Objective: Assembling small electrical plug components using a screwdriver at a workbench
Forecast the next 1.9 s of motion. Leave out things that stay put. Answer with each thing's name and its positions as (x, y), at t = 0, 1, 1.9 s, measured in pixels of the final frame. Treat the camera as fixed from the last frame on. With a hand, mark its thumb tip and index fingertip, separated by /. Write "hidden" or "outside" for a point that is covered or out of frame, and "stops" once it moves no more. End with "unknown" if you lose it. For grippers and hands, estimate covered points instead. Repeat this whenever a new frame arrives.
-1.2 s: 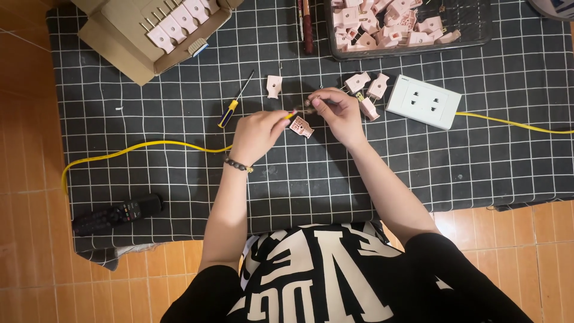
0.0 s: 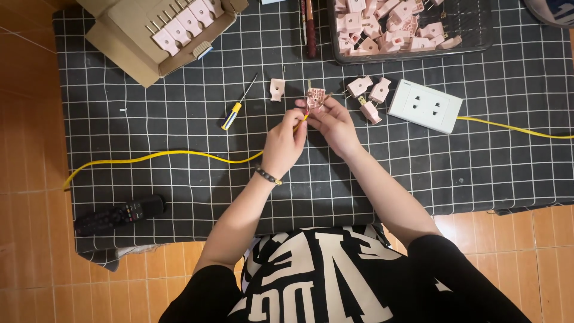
yellow electrical cable: (184, 153) (177, 170) (178, 170)
open pink plug housing: (315, 99) (300, 132) (304, 122)
left hand: (305, 123)/(303, 119) (299, 125)/(306, 117) (288, 122)/(297, 113)
right hand: (314, 108)/(309, 97) (296, 138)/(290, 135) (303, 116)/(299, 113)

